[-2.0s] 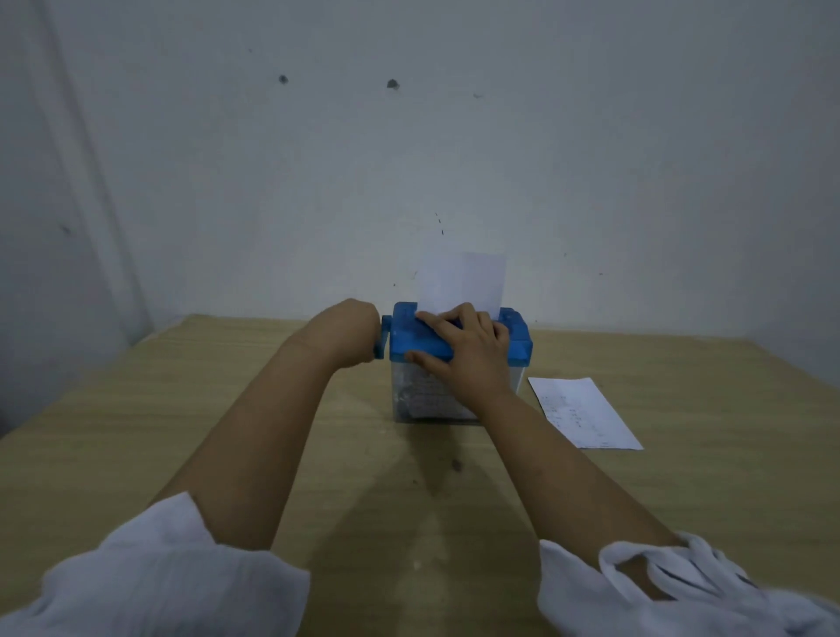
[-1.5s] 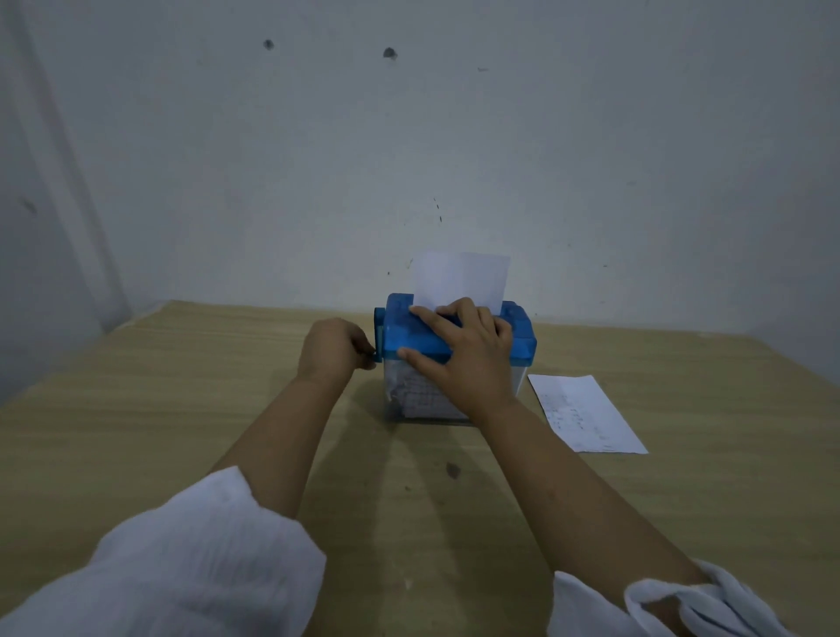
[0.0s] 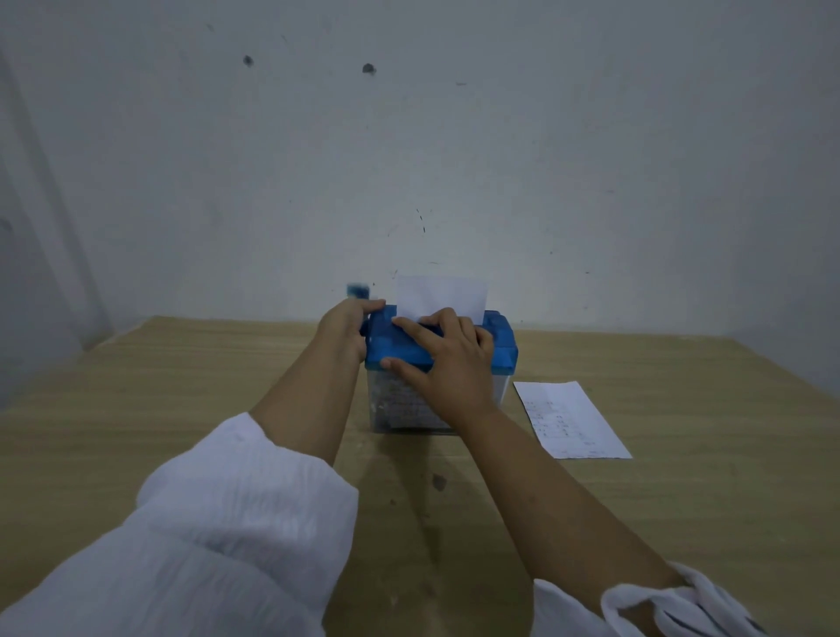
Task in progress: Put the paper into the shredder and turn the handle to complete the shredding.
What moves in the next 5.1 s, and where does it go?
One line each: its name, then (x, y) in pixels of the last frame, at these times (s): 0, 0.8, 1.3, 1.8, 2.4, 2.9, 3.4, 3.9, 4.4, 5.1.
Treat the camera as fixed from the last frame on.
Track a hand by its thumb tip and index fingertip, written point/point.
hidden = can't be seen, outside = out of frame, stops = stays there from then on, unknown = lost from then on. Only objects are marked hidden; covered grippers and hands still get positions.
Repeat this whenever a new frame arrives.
blue shredder crank handle: (361, 299) (362, 298) (365, 323) (360, 353) (362, 341) (362, 317) (363, 291) (362, 296) (360, 345) (360, 355)
white paper sheet: (441, 297) (442, 300) (443, 302) (439, 309) (438, 314) (437, 313) (438, 318) hidden hidden hidden
left hand: (390, 305)/(391, 308) (368, 264)/(362, 255) (338, 313)/(337, 310) (350, 388)/(344, 372) (355, 354)/(349, 342) (401, 304)/(393, 324) (391, 302)/(377, 289) (364, 259)/(372, 278) (346, 349)/(353, 348) (340, 339)/(325, 334)

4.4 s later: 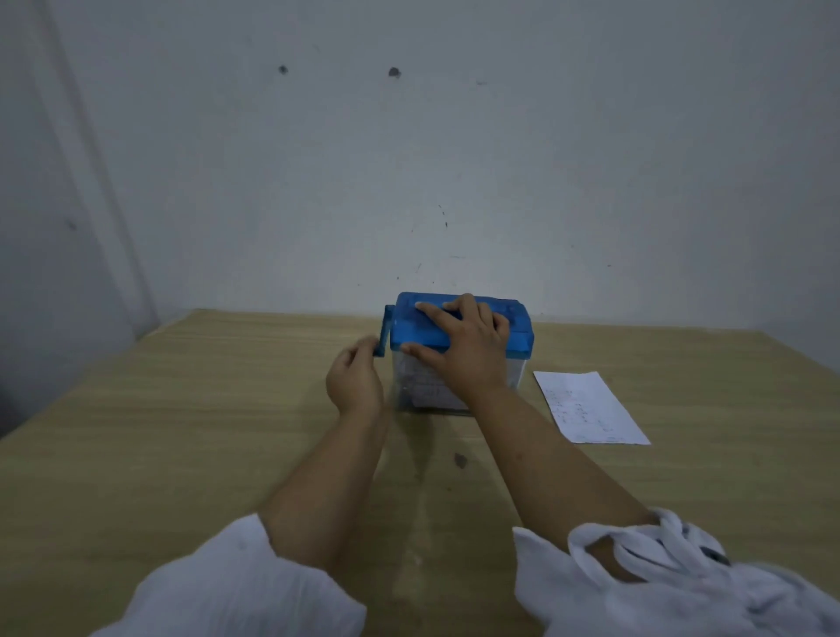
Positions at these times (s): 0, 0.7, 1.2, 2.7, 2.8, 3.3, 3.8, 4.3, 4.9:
white paper sheet with handwriting: (589, 407) (589, 407) (589, 407) (614, 386) (620, 376) (543, 293) (458, 240) (457, 261) (454, 264)
left hand: (372, 336)/(378, 335) (366, 328)/(351, 324) (543, 393)/(548, 372) (592, 442)/(573, 391) (591, 426)/(572, 374) (508, 312)/(512, 300) (427, 269)/(433, 256) (424, 286)/(428, 276) (423, 290)/(425, 275)
right hand: (402, 337)/(420, 297) (416, 336)/(425, 300) (585, 378)/(572, 371) (646, 388)/(637, 382) (652, 383)/(645, 374) (572, 300)/(567, 289) (493, 266)/(483, 245) (488, 285)/(496, 261) (488, 288)/(493, 279)

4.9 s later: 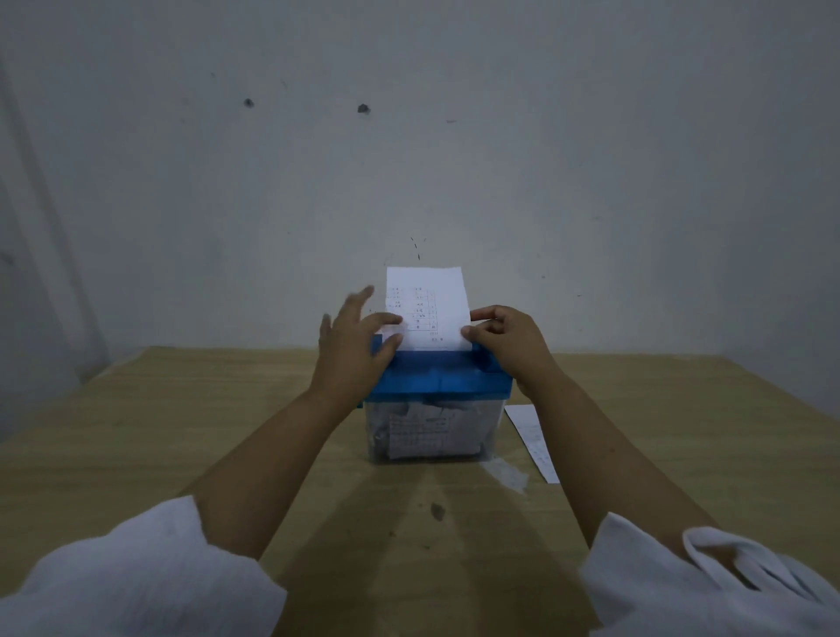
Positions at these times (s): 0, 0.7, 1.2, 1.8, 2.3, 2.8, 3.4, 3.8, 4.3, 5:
blue shredder crank handle: (358, 383) (358, 380) (361, 361) (353, 321) (356, 338) (356, 381) (358, 376) (359, 370) (354, 329) (356, 314)
white paper sheet with handwriting: (428, 309) (426, 320) (426, 318) (424, 328) (426, 327) (427, 311) (433, 316) stops
left hand: (397, 330)/(399, 314) (358, 327)/(346, 339) (383, 334)/(386, 352) (373, 339)/(365, 321) (347, 302)/(344, 317) (350, 395)/(334, 391) (353, 383)/(361, 384) (385, 332)/(379, 367) (381, 333)/(377, 340) (376, 332)/(361, 309)
right hand: (464, 327)/(469, 316) (397, 378)/(415, 337) (394, 384)/(414, 347) (388, 387)/(407, 337) (391, 384)/(408, 335) (391, 384)/(405, 342) (388, 383)/(405, 346) (389, 382)/(406, 346) (391, 378)/(397, 341) (391, 379)/(394, 339)

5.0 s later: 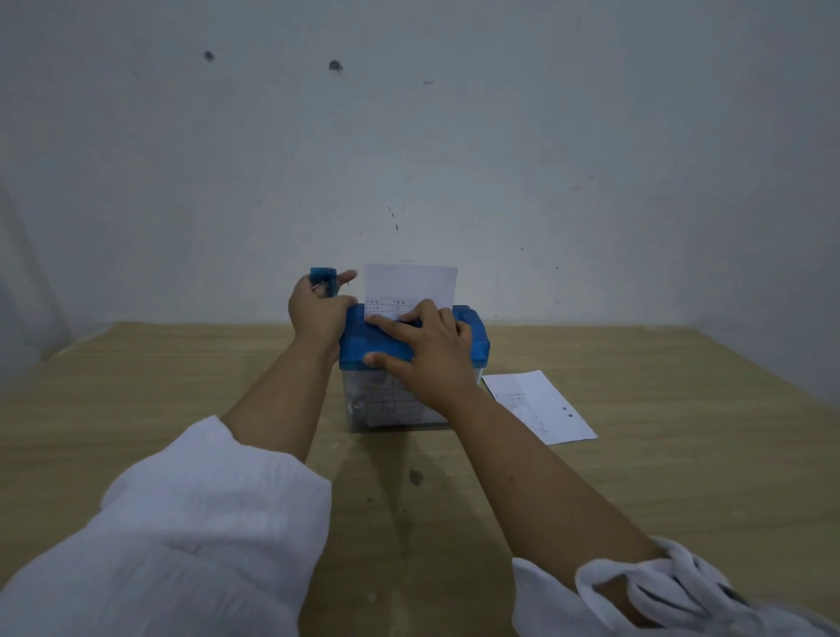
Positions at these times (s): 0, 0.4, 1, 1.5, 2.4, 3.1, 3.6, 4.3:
blue shredder crank handle: (329, 284) (331, 298) (329, 328) (333, 349) (335, 341) (331, 292) (331, 311) (334, 352)
white paper sheet with handwriting: (411, 289) (410, 290) (409, 293) (410, 294) (410, 300) (401, 308) (388, 315) hidden
left hand: (352, 302)/(335, 279) (321, 258)/(332, 270) (315, 322)/(324, 320) (317, 363)/(318, 354) (344, 294)/(336, 334) (355, 303)/(339, 291) (319, 270)/(329, 287) (332, 366)/(331, 383)

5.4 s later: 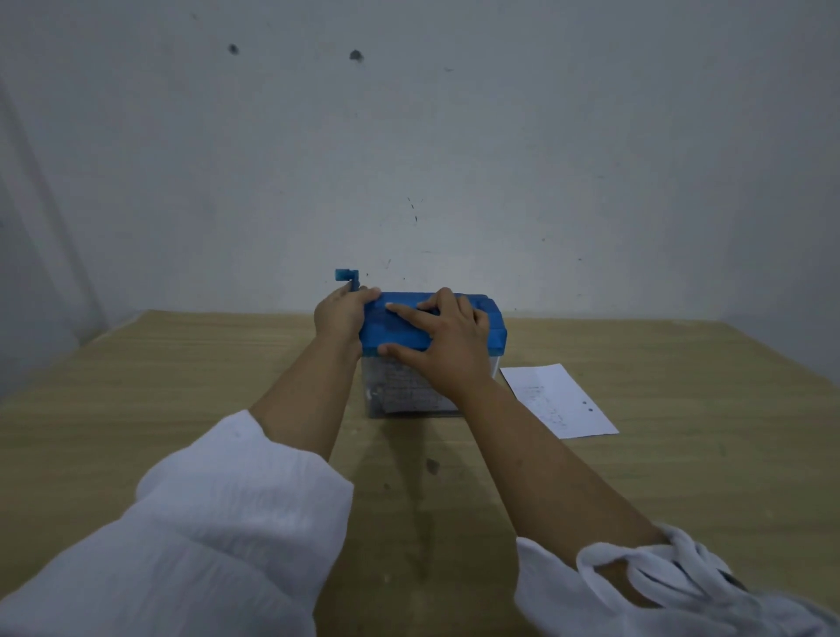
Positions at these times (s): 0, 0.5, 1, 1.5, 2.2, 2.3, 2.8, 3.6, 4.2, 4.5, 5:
blue shredder crank handle: (353, 281) (346, 284) (349, 294) (349, 294) (349, 294) (349, 294) (349, 294) (349, 294) (349, 294) (349, 294) (350, 305)
white paper sheet with writing and two dots: (558, 401) (558, 401) (558, 401) (550, 399) (560, 403) (559, 403) (576, 386) (451, 260) (430, 257) (429, 254) (430, 250)
left hand: (382, 292)/(376, 291) (360, 281)/(364, 283) (411, 360)/(365, 322) (553, 438)/(547, 404) (565, 448)/(546, 408) (565, 447)/(542, 406) (555, 423)/(535, 374) (412, 283)/(414, 269) (396, 285)/(399, 269) (386, 287)/(366, 247) (338, 299)/(329, 283)
right hand: (382, 338)/(392, 297) (384, 337)/(392, 295) (456, 340)/(455, 306) (582, 407)/(586, 389) (596, 408)/(605, 401) (599, 406)/(611, 398) (622, 388)/(619, 386) (491, 281)/(475, 273) (461, 284)/(453, 264) (460, 292)/(463, 253) (456, 282)/(470, 301)

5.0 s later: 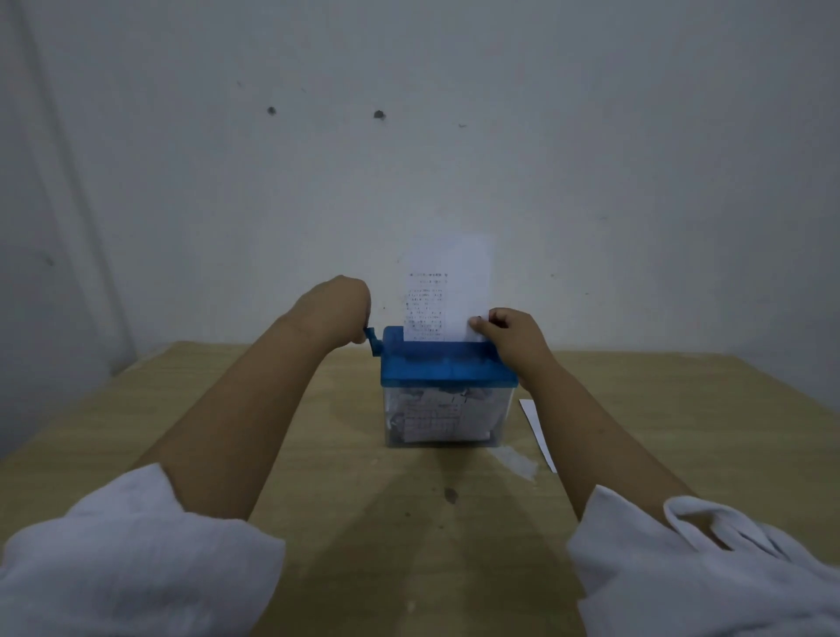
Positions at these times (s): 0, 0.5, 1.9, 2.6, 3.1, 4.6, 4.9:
blue shredder crank handle: (373, 340) (374, 374) (375, 363) (380, 353) (375, 314) (375, 360) (380, 357)
white paper sheet with writing and two dots: (448, 289) (448, 295) (447, 298) (447, 299) (446, 300) (451, 315) (452, 314)
left hand: (362, 334)/(352, 319) (366, 411)/(359, 380) (374, 382)/(359, 371) (406, 328)/(406, 347) (395, 326)/(388, 313) (367, 361)/(371, 375) (399, 323)/(397, 349)
right hand: (471, 319)/(484, 336) (460, 329)/(470, 330) (394, 377)/(416, 337) (397, 373)/(413, 333) stops

